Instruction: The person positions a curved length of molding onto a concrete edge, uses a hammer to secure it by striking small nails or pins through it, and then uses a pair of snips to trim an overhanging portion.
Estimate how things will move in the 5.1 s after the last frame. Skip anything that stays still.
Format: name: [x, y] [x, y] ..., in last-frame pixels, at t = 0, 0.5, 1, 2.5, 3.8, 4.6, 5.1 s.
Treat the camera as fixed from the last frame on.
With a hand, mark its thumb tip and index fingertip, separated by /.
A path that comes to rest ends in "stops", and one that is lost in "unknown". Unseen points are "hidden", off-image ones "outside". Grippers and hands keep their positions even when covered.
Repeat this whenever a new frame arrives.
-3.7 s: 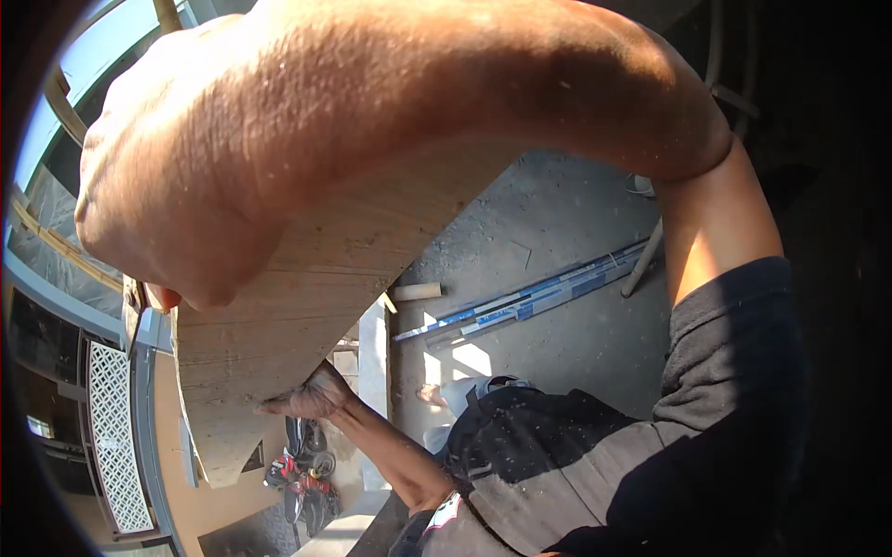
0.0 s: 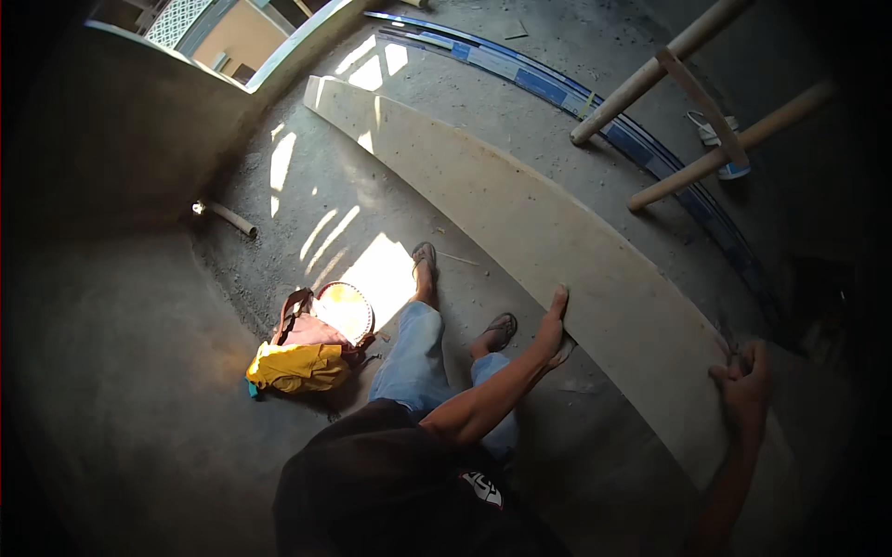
long wooden plank with attached bamboo pole: [571, 258] [580, 318] [544, 293] [369, 162] stops
orange-handled snips: [734, 348] [643, 332] [616, 320] [563, 296] [422, 6] [373, 1] [358, 4]
left hand: [557, 283]/[586, 285] [526, 294]/[540, 297] [511, 285]/[525, 291] [501, 282]/[490, 282] [403, 10]/[389, 21] [346, 0]/[345, 7] outside/[341, 5]
right hand: [719, 382]/[748, 365] [640, 346]/[658, 337] [610, 331]/[625, 324] [558, 293]/[565, 300] outside/[399, 7] outside outside/[344, 3]

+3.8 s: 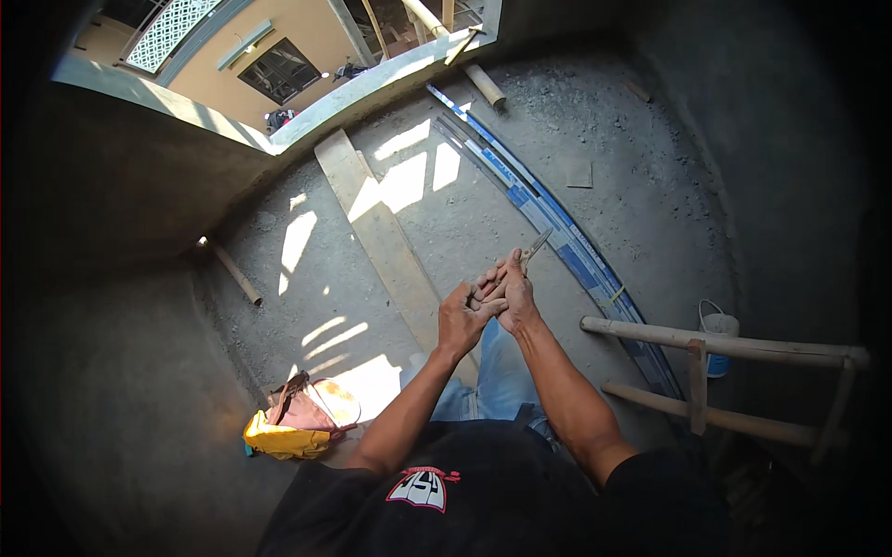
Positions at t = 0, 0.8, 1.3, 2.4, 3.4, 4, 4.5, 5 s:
long wooden plank with attached bamboo pole: [411, 292] [411, 292] [411, 292] [411, 292] [379, 208] [375, 203] [367, 203] [360, 212]
orange-handled snips: [524, 259] [461, 111] [439, 92] [432, 114] [414, 124] stops
left hand: [503, 297]/[480, 295] [435, 133]/[429, 134] [432, 100]/[424, 103] [418, 132]/[425, 137] [358, 154]/[332, 157] [356, 153]/[331, 152] [338, 160]/[327, 159] [329, 164]/[323, 163]
right hand: [519, 249]/[500, 264] [450, 96]/[452, 111] [432, 82]/[429, 94] [425, 102]/[421, 113] [453, 49]/[467, 34] [472, 38]/[482, 35] [449, 74]/[462, 63] [446, 132]/[454, 132]

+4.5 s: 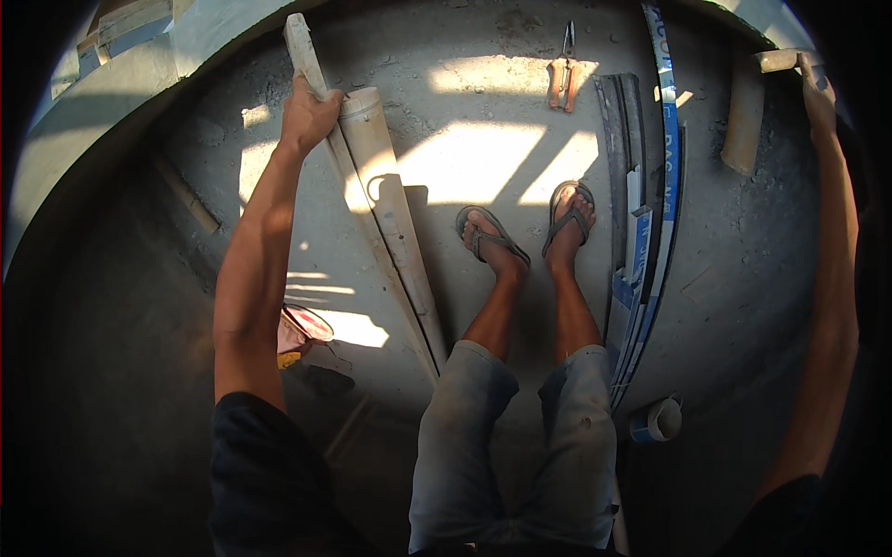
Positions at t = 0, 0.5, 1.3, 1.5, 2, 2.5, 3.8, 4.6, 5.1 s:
long wooden plank with attached bamboo pole: [383, 237] [369, 244] [398, 243] [404, 241] [352, 242] [342, 253] [395, 241] [384, 236] [388, 246]
wooden-handled hammer: [785, 60] [788, 79] [580, 157] [508, 159] [458, 156] [481, 159] [265, 148] [205, 152] [214, 208]
left hand: [336, 88]/[312, 68] [313, 89]/[304, 75] [367, 76]/[328, 65] [372, 67]/[330, 57] [288, 94]/[280, 84] [264, 101]/[268, 101] [326, 213]/[322, 210] [328, 212]/[328, 209] [328, 209]/[328, 205]
right hand: [754, 100]/[784, 93] [628, 171]/[638, 159] [593, 221]/[591, 193] [534, 211]/[542, 185] [492, 198]/[492, 162] [492, 202]/[501, 170] [282, 175]/[271, 146] [217, 187]/[210, 165] [225, 238]/[219, 218]

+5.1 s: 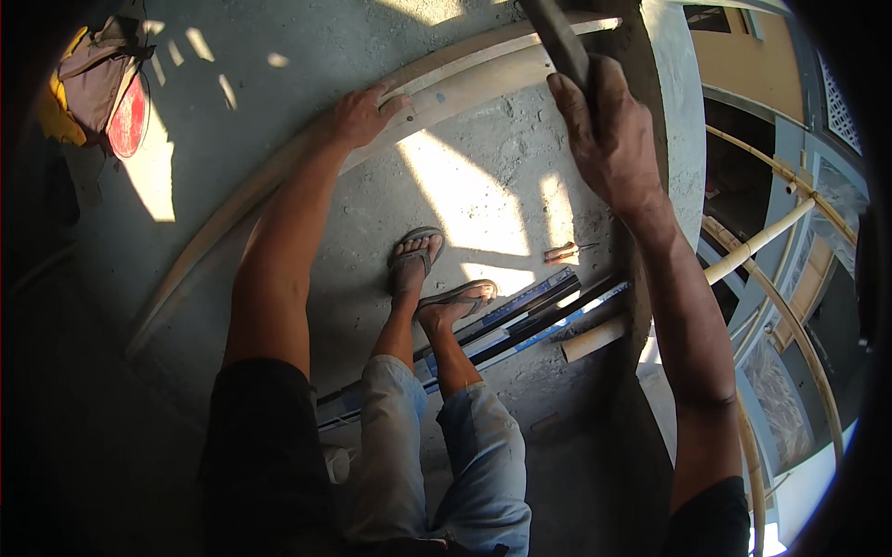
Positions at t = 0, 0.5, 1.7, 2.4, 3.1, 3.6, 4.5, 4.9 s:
long wooden plank with attached bamboo pole: [307, 153] [300, 157] [276, 181] [269, 186] [273, 186] [275, 184] [284, 171] [282, 173]
wooden-handled hammer: [560, 42] [532, 60] [524, 45] outside outside hidden outside hidden
left hand: [406, 103]/[384, 86] [412, 93]/[389, 77] [365, 125]/[339, 113] [356, 116]/[329, 112] [368, 116]/[342, 116] [365, 117]/[338, 118] [369, 110]/[341, 107] [365, 112]/[340, 109]
right hand: [558, 86]/[585, 85] [529, 118]/[556, 118] [496, 119]/[526, 109] [542, 12]/[591, 35] [489, 52]/[549, 57] outside [652, 76]/[682, 84] [668, 61]/[687, 69]

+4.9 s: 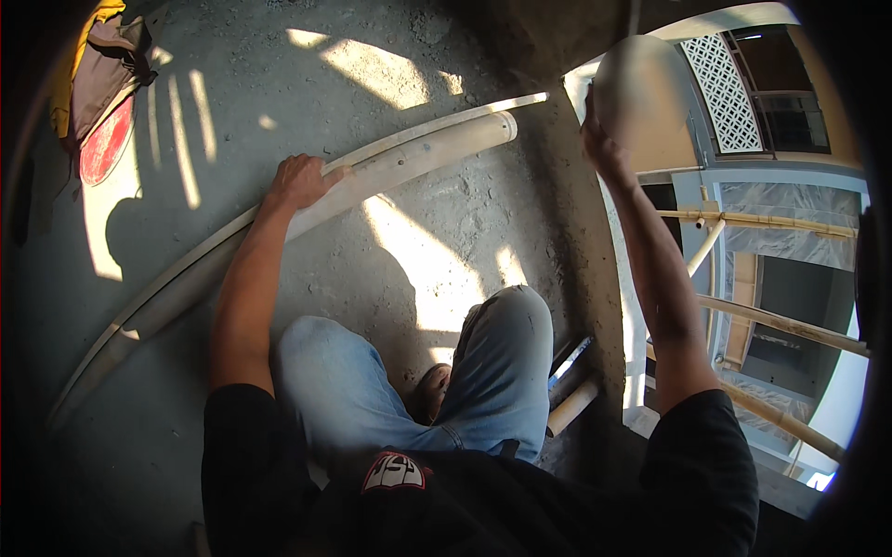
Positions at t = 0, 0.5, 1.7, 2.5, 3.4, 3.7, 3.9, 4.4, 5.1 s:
long wooden plank with attached bamboo pole: [251, 230] [258, 231] [250, 230] [239, 230] [215, 262] [214, 264] [210, 264] [206, 256] [209, 256]
wooden-handled hammer: [631, 21] [534, 137] [466, 114] [593, 2] [434, 181] [426, 178] [351, 195] [309, 190] [310, 217]
left hand: [345, 174]/[316, 176] [345, 183]/[316, 183] [344, 169]/[316, 172] [344, 168]/[315, 175] [319, 204]/[288, 176] [232, 243]/[209, 230] [232, 238]/[211, 231] [237, 230]/[216, 230] [233, 226]/[211, 223]
right hand: [590, 88]/[600, 95] [543, 162]/[563, 169] [492, 155]/[514, 150] [475, 139]/[495, 132] [452, 215]/[472, 207] [446, 214]/[466, 203] [387, 244]/[408, 234] [342, 228]/[365, 213] [353, 244]/[373, 228]

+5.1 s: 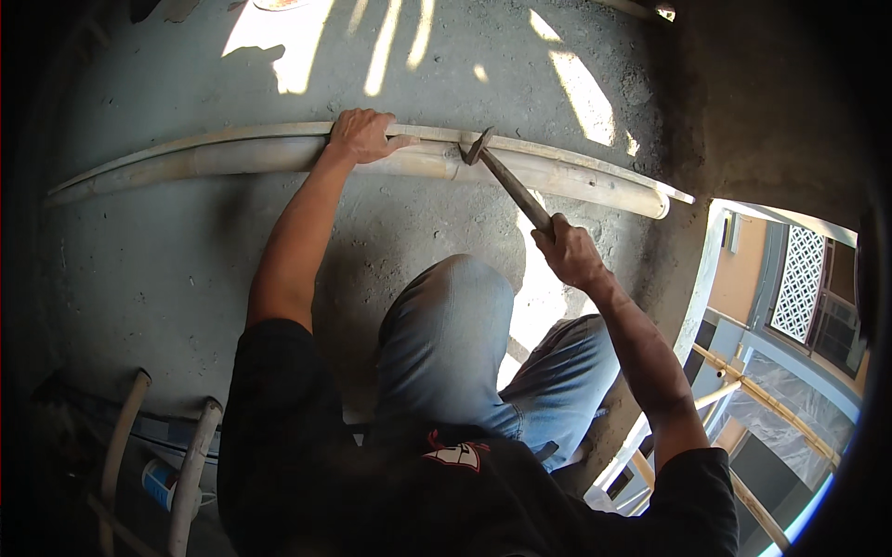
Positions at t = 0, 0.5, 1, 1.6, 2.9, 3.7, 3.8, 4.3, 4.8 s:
long wooden plank with attached bamboo pole: [374, 149] [311, 151] [278, 148] [404, 149] [458, 155] [458, 155] [458, 155] [458, 155] [461, 167]
wooden-handled hammer: [514, 188] [596, 108] [590, 202] [618, 248] [624, 263] [669, 249] [679, 244] [703, 209] [629, 170]
left hand: [416, 141]/[387, 123] [405, 149]/[375, 135] [409, 151]/[387, 134] [390, 149]/[381, 129] [384, 87]/[364, 73] [671, 60]/[656, 53] [685, 79]/[672, 75] [708, 108]/[709, 132] [658, 175]/[657, 209]
right hand: [539, 234]/[558, 232] [577, 177]/[588, 192] [580, 243]/[582, 260] [600, 274]/[587, 279] [610, 251]/[595, 255] [679, 224]/[655, 218] [690, 213]/[667, 206] [715, 169]/[692, 159] [647, 132]/[618, 122]

